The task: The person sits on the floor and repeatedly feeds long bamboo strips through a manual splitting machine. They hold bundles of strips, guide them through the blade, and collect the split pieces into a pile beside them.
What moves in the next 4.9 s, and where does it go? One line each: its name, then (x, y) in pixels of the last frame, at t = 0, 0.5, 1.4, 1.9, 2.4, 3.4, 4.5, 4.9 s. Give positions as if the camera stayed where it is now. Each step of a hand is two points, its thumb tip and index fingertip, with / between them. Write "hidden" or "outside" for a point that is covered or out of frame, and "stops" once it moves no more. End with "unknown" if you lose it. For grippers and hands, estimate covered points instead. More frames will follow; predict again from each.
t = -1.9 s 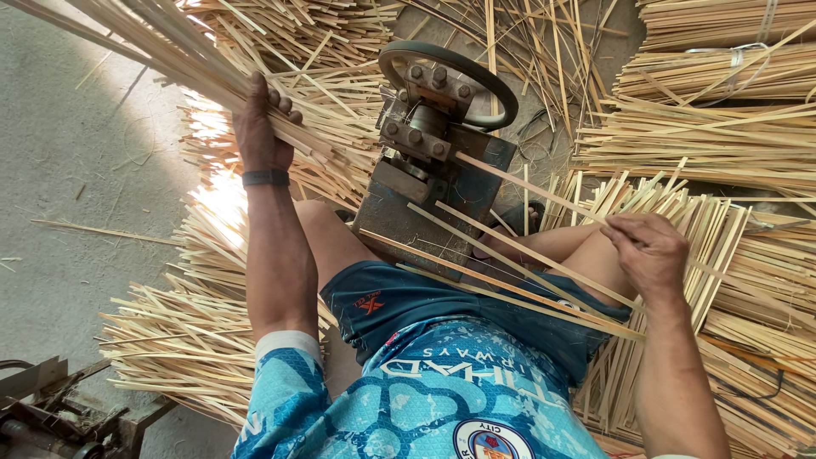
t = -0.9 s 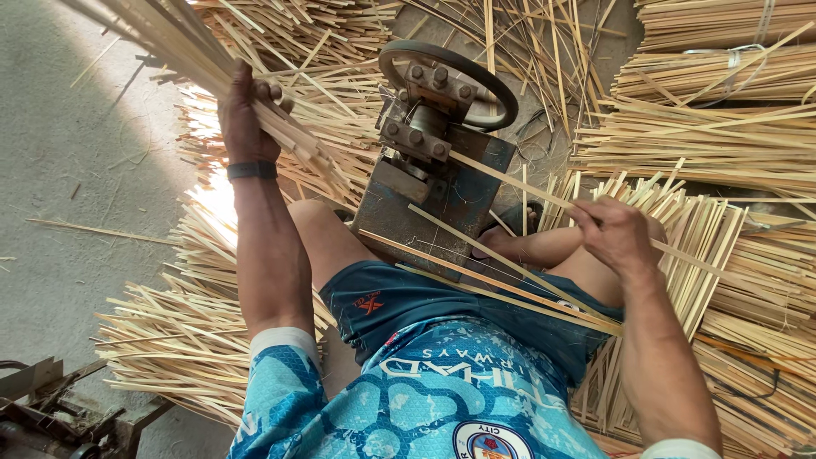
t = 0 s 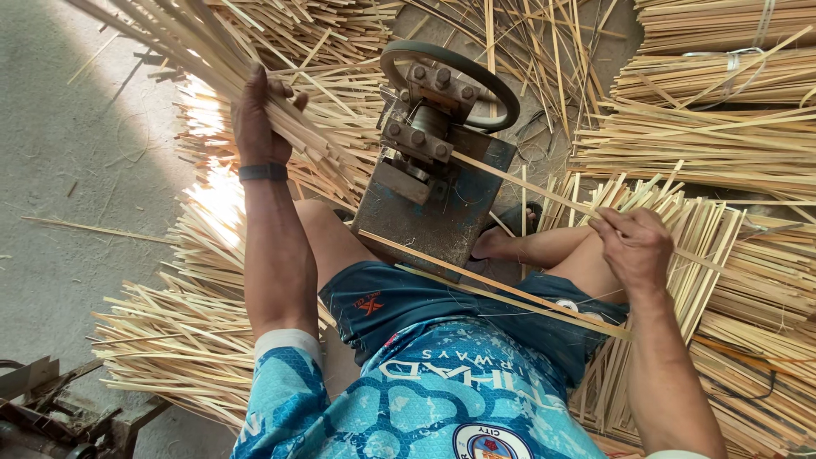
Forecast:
bundle of split bamboo strips: (210, 66) (275, 70) (262, 68) (246, 45) (150, 68) (246, 58) (277, 5) (805, 185)
single bamboo strip: (593, 213) (483, 169) hidden hidden hidden hidden hidden hidden
single bamboo strip: (497, 283) (520, 293) (534, 187) hidden hidden hidden hidden hidden
single bamboo strip: (523, 305) (523, 305) (523, 305) (543, 308) (575, 311) (597, 216) hidden hidden
left hand: (260, 67)/(268, 76) (330, 85)/(328, 85) (322, 92)/(303, 80) (297, 62)/(300, 62) (209, 83)/(218, 87) (317, 100)/(304, 94) (333, 55)/(319, 51) (596, 232)/(619, 165)
right hand: (593, 218)/(600, 210) (521, 300)/(526, 296) (555, 241)/(558, 241) (540, 316)/(537, 301) (564, 325)/(561, 309) (585, 222)/(594, 221) (519, 248)/(529, 193) (676, 176)/(672, 170)

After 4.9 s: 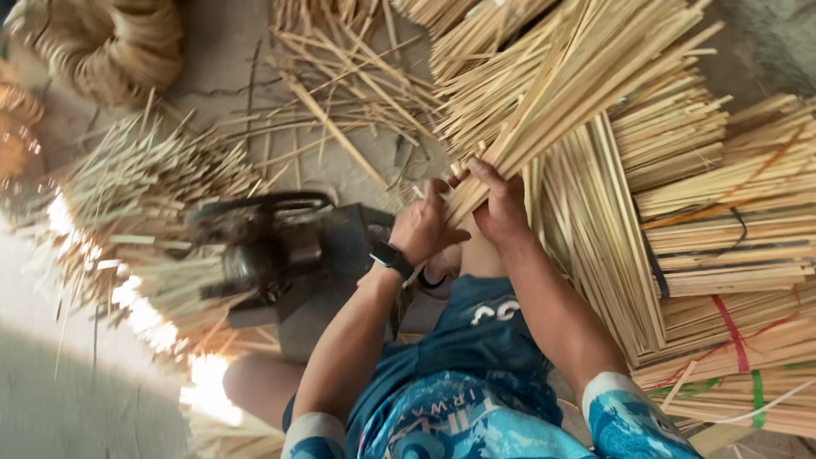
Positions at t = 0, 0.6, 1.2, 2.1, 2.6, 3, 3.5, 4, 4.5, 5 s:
bundle of split bamboo strips: (567, 96) (540, 101) stops
large bundle of greenish bamboo strips: (593, 229) (593, 229) (590, 232) (549, 225) (587, 209) (693, 191) (490, 315) (467, 327) (494, 307) (506, 313)
left hand: (467, 234)/(442, 175) (532, 200)/(510, 182) (548, 258)/(503, 286) (530, 241)/(519, 243) (587, 236)/(560, 228) (659, 272)/(625, 204) (586, 350)/(574, 313) (452, 343)/(469, 323) (424, 376)/(452, 378) (459, 344)/(459, 301)
right hand: (475, 159)/(475, 153) (588, 160)/(594, 162) (620, 230)/(668, 235) (545, 236)/(564, 249) (602, 232)/(578, 217) (675, 250)/(665, 207) (566, 349)/(519, 275) (461, 306)/(459, 271) (471, 390)/(440, 369) (632, 207)/(628, 207)

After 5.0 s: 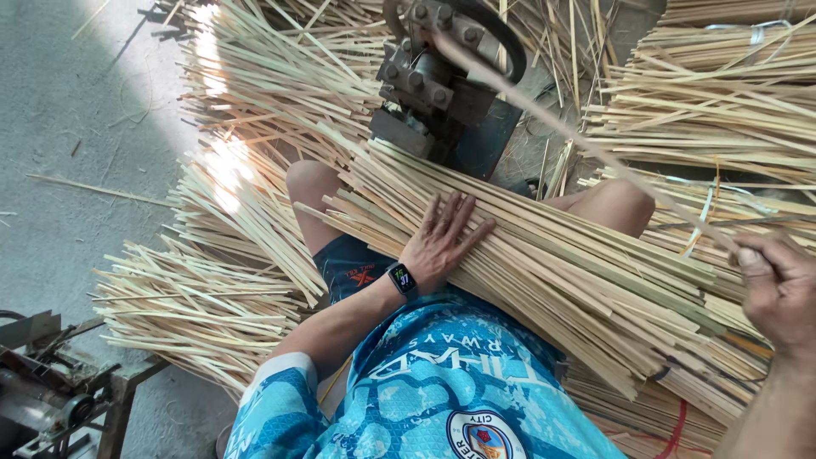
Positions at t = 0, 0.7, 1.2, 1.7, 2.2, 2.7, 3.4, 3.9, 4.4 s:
small bunch of split bamboo strips: hidden hidden (267, 19) (336, 46) (262, 46) (343, 17) (285, 45) (247, 31) (293, 18)
left hand: (458, 256)/(494, 219) (302, 112)/(313, 129) (285, 13)/(302, 16) (370, 89)/(370, 87) (288, 62)/(296, 69) (371, 54)/(369, 72) (315, 41)/(319, 42) (275, 65)/(293, 64) (332, 53)/(340, 57)
right hand: (726, 255)/(721, 252) (608, 215)/(614, 200) (547, 211)/(548, 204) (551, 209)/(551, 202) (557, 212)/(559, 206) (575, 242)/(576, 232) (580, 250)/(579, 243) (628, 197)/(624, 194) (546, 206)/(552, 202)

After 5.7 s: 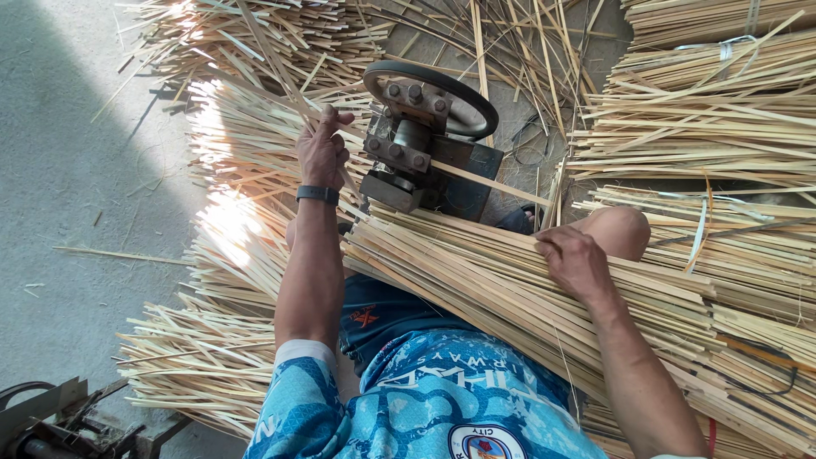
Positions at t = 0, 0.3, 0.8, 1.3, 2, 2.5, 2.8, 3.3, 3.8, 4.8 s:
small bunch of split bamboo strips: (287, 87) (270, 85) (245, 98) (249, 101) (298, 75) (241, 88) (277, 90) (285, 84) (250, 99) (280, 94)
left hand: (326, 105)/(339, 116) (311, 105)/(326, 111) (260, 111)/(287, 116) (269, 119)/(292, 126) (322, 99)/(332, 111) (259, 95)/(277, 106) (309, 93)/(312, 102) (300, 87)/(314, 95) (272, 106)/(282, 113) (300, 98)/(312, 106)
right hand: (535, 245)/(538, 240) (544, 255)/(547, 244) (620, 266)/(621, 257) (631, 260)/(640, 247) (645, 255)/(651, 243) (574, 229)/(578, 214) (534, 238)/(536, 231) (549, 255)/(552, 245) (632, 229)/(637, 235) (588, 261)/(593, 252)

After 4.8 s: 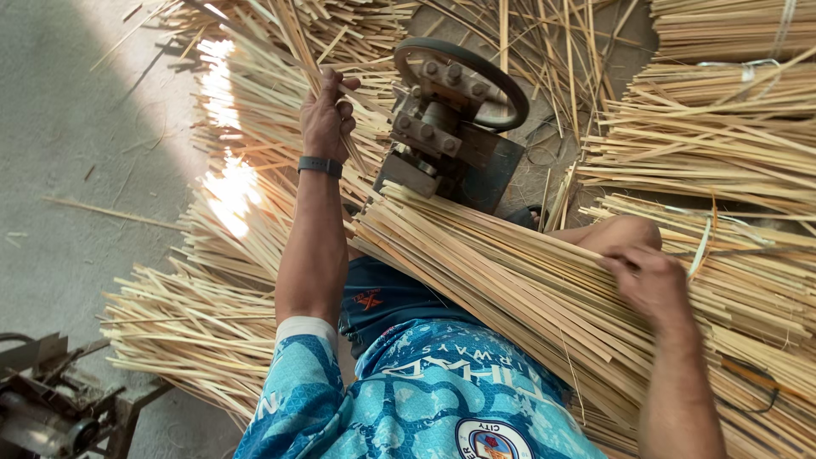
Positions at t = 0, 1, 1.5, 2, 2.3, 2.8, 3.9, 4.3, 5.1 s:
small bunch of split bamboo strips: (306, 64) (325, 72) (270, 66) (310, 72) (324, 62) (287, 64) (322, 55) (277, 58) (317, 71)
left hand: (326, 70)/(337, 81) (348, 73)/(354, 85) (285, 69)/(302, 79) (347, 84)/(344, 88) (349, 68)/(362, 80) (296, 65)/(315, 72) (345, 66)/(350, 78) (296, 71)/(311, 77) (358, 90)/(352, 87)
right hand: (600, 265)/(606, 256) (556, 244)/(559, 242) (611, 262)/(612, 252) (591, 213)/(595, 210) (547, 233)/(550, 231) (598, 216)/(602, 215) (552, 239)/(555, 226) (601, 239)/(603, 231) (589, 223)/(591, 216)

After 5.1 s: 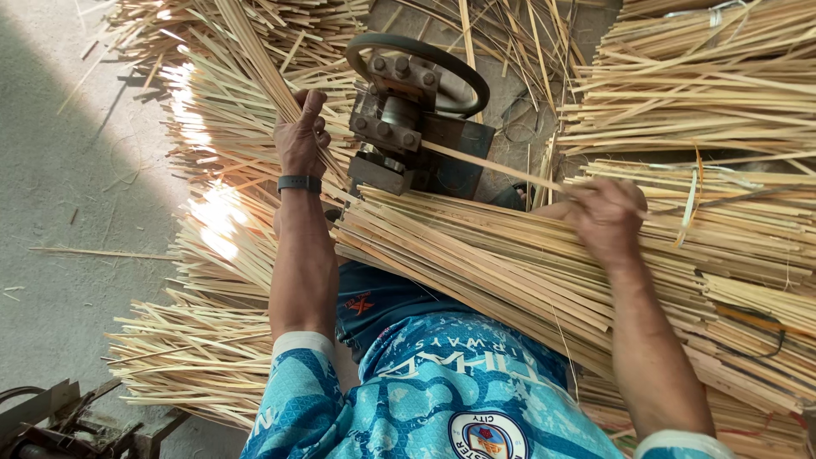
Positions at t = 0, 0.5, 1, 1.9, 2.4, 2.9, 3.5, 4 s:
small bunch of split bamboo strips: (270, 79) (280, 69) (237, 74) (267, 74) (229, 82) (248, 90) (272, 78) (229, 89)
left hand: (314, 93)/(309, 90) (305, 73)/(312, 82) (256, 77)/(275, 77) (303, 82)/(304, 82) (245, 81)/(257, 88) (297, 103)/(290, 101) (303, 78)/(302, 79) (245, 84)/(259, 93)
right hand: (566, 197)/(567, 189) (539, 214)/(539, 209) (576, 222)/(578, 219) (550, 221)/(552, 218) (594, 223)/(599, 219) (633, 215)/(640, 214) (533, 217)/(538, 215) (627, 213)/(631, 214)

